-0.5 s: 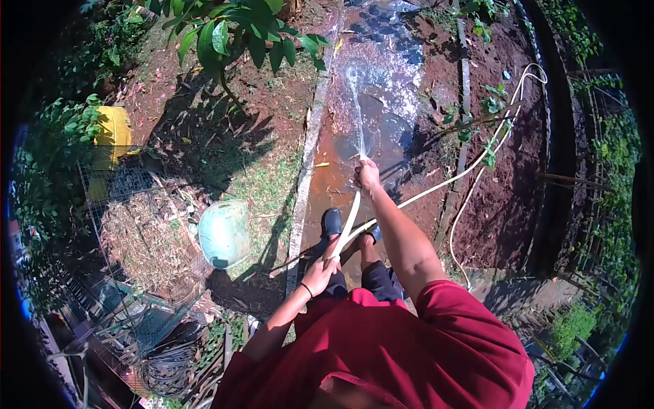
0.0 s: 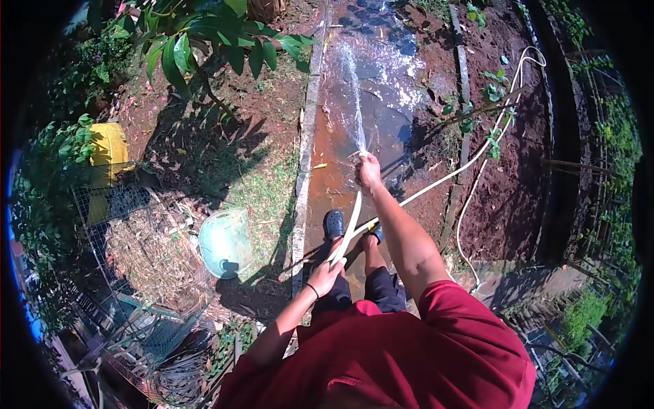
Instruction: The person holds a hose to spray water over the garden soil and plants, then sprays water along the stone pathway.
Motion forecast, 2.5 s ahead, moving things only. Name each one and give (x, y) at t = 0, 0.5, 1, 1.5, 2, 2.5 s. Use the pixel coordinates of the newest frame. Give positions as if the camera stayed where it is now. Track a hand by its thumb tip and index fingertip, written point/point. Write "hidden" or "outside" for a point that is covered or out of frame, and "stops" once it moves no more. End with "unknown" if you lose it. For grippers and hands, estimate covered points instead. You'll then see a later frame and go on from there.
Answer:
cream garden hose: (355, 216) (357, 211) (360, 208) (366, 208) (370, 212) (370, 214)
left hand: (343, 259)/(338, 270) (348, 259)/(344, 265) (350, 259)/(347, 261) (351, 261)/(349, 259) (355, 264)/(352, 264) (357, 267)/(353, 269)

